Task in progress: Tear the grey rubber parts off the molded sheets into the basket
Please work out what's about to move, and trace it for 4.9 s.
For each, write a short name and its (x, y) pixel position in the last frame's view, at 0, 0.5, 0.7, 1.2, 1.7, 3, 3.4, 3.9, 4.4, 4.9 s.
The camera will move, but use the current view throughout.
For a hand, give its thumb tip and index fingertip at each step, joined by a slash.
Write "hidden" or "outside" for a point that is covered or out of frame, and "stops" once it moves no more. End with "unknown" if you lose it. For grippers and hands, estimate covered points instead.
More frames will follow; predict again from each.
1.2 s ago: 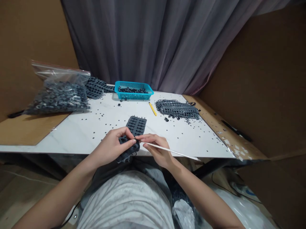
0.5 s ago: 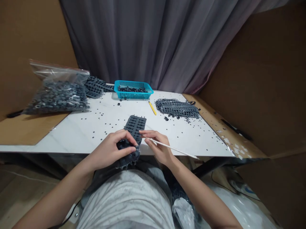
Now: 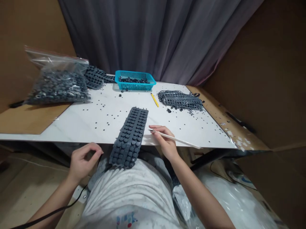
grey molded rubber sheet: (130, 136) (133, 136) (133, 136) (132, 135) (135, 120) stops
long white stick tool: (174, 139) (177, 134) (176, 129) (143, 115) (142, 101) (165, 134) (164, 135) (165, 137) (163, 140) (166, 133)
left hand: (104, 151)/(103, 153) (128, 158)/(129, 159) (128, 158)/(127, 163) (128, 161)/(124, 165) (130, 151)/(131, 156) (140, 136)/(140, 135) stops
right hand: (156, 132)/(154, 132) (161, 127)/(160, 128) (158, 119)/(155, 118) (147, 113)/(145, 108) (145, 96)/(145, 94) (147, 138)/(144, 137) (147, 137)/(144, 135) (147, 137)/(143, 137) (146, 137)/(143, 138) (148, 136)/(145, 135)

